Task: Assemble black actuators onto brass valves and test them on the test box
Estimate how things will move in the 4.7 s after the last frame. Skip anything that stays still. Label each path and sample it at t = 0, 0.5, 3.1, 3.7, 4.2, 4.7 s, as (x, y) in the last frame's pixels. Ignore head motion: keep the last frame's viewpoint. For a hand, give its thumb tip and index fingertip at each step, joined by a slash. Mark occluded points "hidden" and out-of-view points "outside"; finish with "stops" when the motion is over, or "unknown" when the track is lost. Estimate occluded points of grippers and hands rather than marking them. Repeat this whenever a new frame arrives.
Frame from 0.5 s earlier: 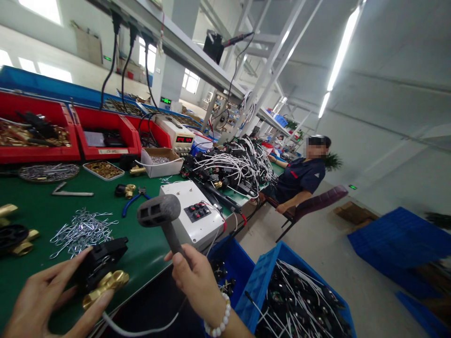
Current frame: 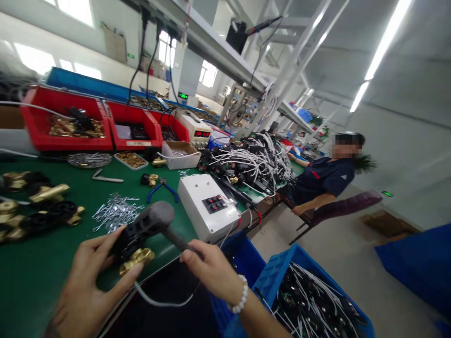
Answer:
grey mallet: (166, 232) (178, 226) (153, 205) (143, 205) (159, 199) (155, 206)
brass valve with black actuator and cable: (134, 252) (132, 247) (140, 244) (135, 253) (138, 249) (147, 244)
right hand: (184, 253)/(187, 264) (191, 240)/(205, 256) (143, 245)/(147, 238) (131, 249)/(139, 239) (144, 237)/(150, 234) (154, 241)/(158, 238)

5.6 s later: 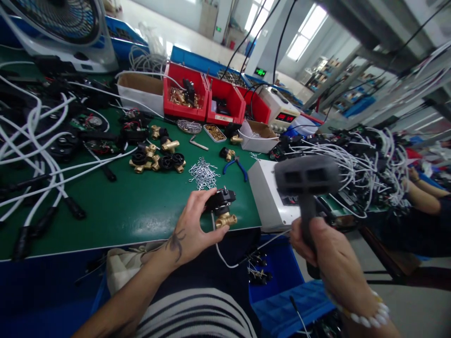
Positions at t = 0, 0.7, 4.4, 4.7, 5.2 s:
grey mallet: (307, 199) (302, 200) (247, 221) (271, 212) (286, 209)
left hand: (224, 224)/(218, 192) (223, 225)/(218, 208) stops
right hand: (303, 218)/(291, 241) (296, 218)/(290, 244) (266, 250)/(265, 261) (286, 242)/(283, 260) (287, 236)/(285, 254)

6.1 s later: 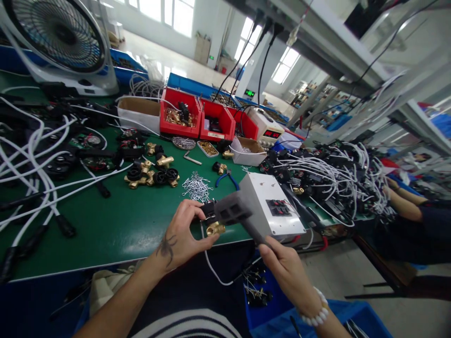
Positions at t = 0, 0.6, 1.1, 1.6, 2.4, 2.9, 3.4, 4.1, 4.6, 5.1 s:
grey mallet: (246, 222) (232, 225) (265, 210) (230, 221) (234, 194) (231, 189) stops
brass valve with black actuator and cable: (211, 217) (208, 215) (212, 214) (211, 216) (214, 216) (220, 232) (234, 225) (244, 229) (229, 221) (233, 230)
right hand: (260, 244)/(264, 259) (253, 246)/(259, 261) (262, 236)/(264, 252) (249, 240)/(255, 256) (236, 223)/(240, 209) (227, 243)/(222, 209) (241, 236)/(241, 207) (251, 230)/(259, 207) (255, 204)/(251, 190) (257, 179)/(255, 177)

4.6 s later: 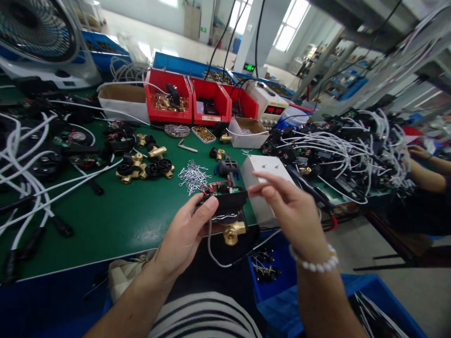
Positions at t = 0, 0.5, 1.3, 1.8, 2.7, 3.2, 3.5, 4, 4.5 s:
brass valve with black actuator and cable: (227, 209) (230, 219) (231, 218) (226, 221) (222, 211) (223, 211) (222, 211) (203, 216) (192, 224)
left hand: (217, 197)/(223, 194) (216, 199)/(229, 198) (213, 197)/(226, 198) (218, 204)/(232, 209) (204, 192)/(230, 196) (207, 194)/(230, 196) (202, 194)/(232, 198) (206, 202)/(223, 204) (206, 211)/(234, 201)
right hand: (255, 189)/(250, 174) (258, 162)/(257, 161) (258, 164)/(258, 164) (258, 162)/(258, 163) (263, 157)/(265, 165) stops

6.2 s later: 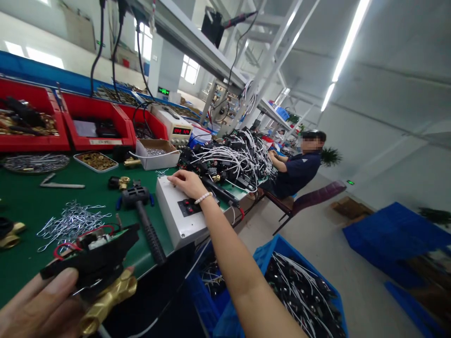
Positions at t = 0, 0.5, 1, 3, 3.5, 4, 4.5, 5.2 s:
brass valve with black actuator and cable: hidden hidden (103, 266) hidden hidden (97, 269) (93, 265) (81, 272)
right hand: (167, 180)/(171, 183) (167, 182)/(171, 183) (166, 180)/(170, 182) (166, 182)/(169, 182) (165, 181)/(171, 184) (164, 169)/(173, 184) (164, 175)/(173, 183) (167, 178)/(170, 181)

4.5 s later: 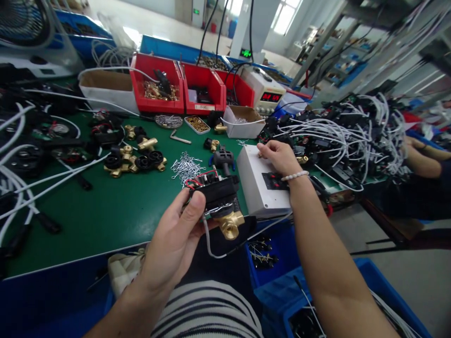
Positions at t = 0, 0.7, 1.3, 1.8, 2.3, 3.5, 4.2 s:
brass valve with black actuator and cable: (218, 201) (218, 203) (222, 207) (218, 205) (218, 206) (217, 207) (206, 198)
left hand: (202, 191)/(212, 184) (201, 194)/(212, 182) (198, 189)/(220, 186) (193, 189)/(223, 190) (195, 189)/(224, 192) (206, 198)/(226, 198) (204, 187)/(206, 181)
right hand: (255, 145)/(261, 155) (256, 149)/(258, 152) (257, 148)/(258, 151) (256, 148)/(258, 151) (256, 148)/(258, 151) (257, 147)/(260, 154) (278, 137)/(276, 142)

